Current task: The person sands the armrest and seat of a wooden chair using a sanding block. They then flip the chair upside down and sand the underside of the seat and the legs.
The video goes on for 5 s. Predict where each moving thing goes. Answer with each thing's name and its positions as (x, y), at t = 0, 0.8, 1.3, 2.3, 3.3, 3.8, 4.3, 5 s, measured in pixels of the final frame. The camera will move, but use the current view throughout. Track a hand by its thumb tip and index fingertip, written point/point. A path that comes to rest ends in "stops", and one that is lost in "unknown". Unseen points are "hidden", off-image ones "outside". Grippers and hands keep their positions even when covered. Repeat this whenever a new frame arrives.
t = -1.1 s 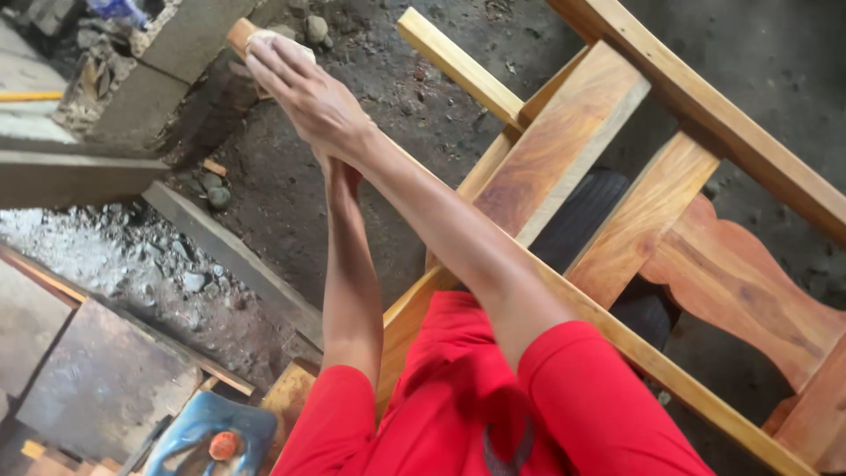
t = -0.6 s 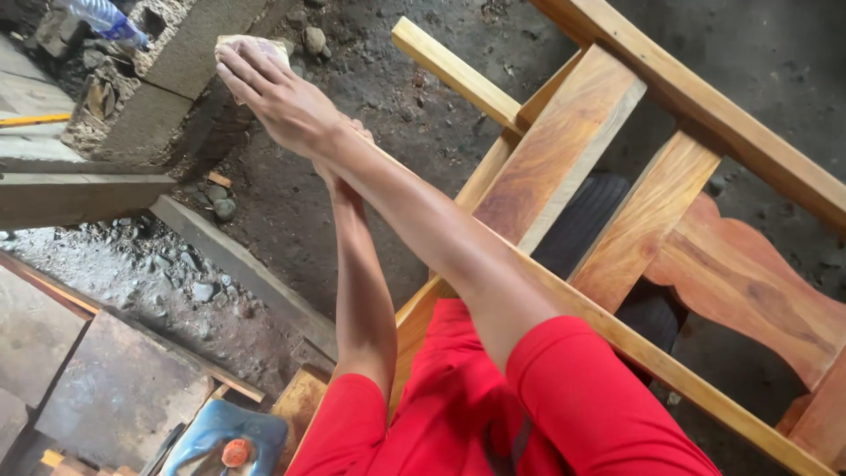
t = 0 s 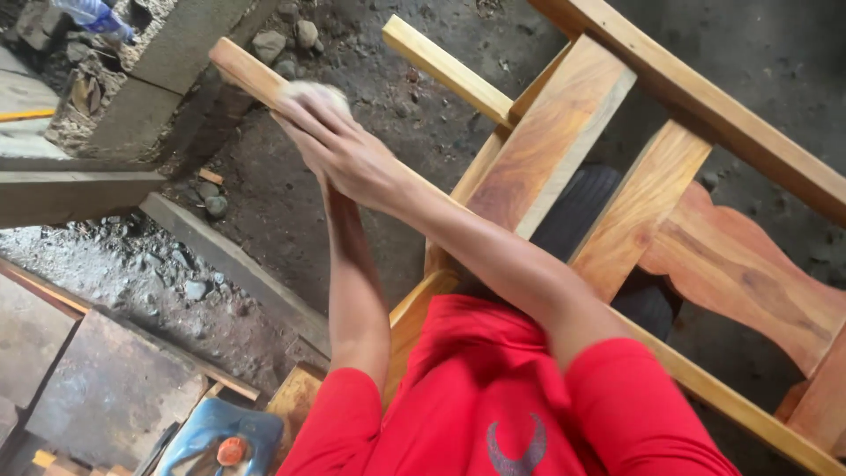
wooden chair: (555, 152) (532, 165) (540, 147) (660, 178) (794, 181) (772, 219) (728, 237) (733, 277)
pale sanding block: (315, 100) (665, 344) (733, 382) hidden hidden hidden hidden outside
left hand: (255, 117)/(296, 103) (265, 127)/(303, 122) (288, 136)/(322, 108) (438, 55)/(423, 67) outside outside (768, 123)/(752, 79) (756, 173)/(726, 118)
right hand: (317, 150)/(279, 119) (625, 363)/(642, 337) (678, 382)/(712, 368) (820, 430)/(810, 447) (665, 451)/(650, 473) (655, 458)/outside (685, 465)/(653, 459) outside

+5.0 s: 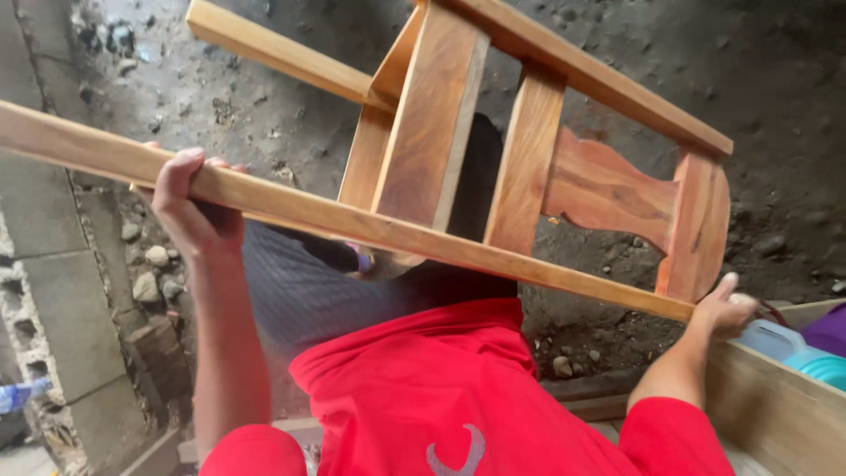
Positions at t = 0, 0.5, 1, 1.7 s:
wooden chair: (436, 139) (440, 131) (442, 119) (436, 123)
pale sanding block: (740, 304) (559, 42) (464, 61) (462, 33)
left hand: (196, 156)/(156, 146) (227, 152)/(182, 148) (224, 143)/(179, 135) (217, 151)/(181, 142)
right hand: (737, 273)/(736, 295) (548, 49)/(558, 55) (469, 90)/(461, 50) (445, 60)/(442, 25)

